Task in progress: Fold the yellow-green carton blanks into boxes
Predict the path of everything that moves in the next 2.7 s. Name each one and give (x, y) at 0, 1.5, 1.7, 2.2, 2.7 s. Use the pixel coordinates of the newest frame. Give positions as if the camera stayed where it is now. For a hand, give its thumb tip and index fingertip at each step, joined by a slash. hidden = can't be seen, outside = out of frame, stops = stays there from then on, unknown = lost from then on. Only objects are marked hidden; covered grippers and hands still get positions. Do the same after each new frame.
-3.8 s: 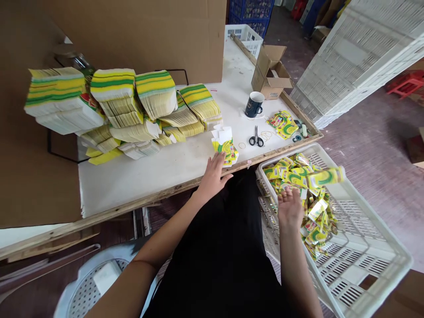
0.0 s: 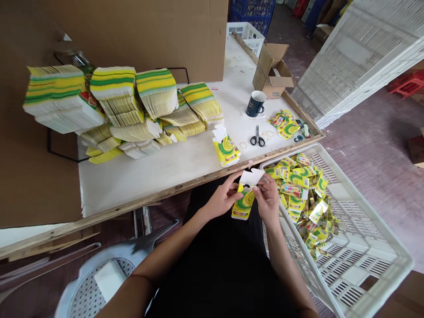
yellow-green carton blank: (245, 196) (241, 196) (244, 200) (319, 188) (319, 188)
left hand: (245, 194)/(243, 174) (242, 190)/(243, 178) (245, 193)/(247, 179) (227, 169)/(224, 153) (233, 166)/(234, 155)
right hand: (254, 186)/(256, 176) (248, 187)/(249, 179) (250, 187)/(250, 182) (273, 186)/(274, 183) (254, 184)/(252, 182)

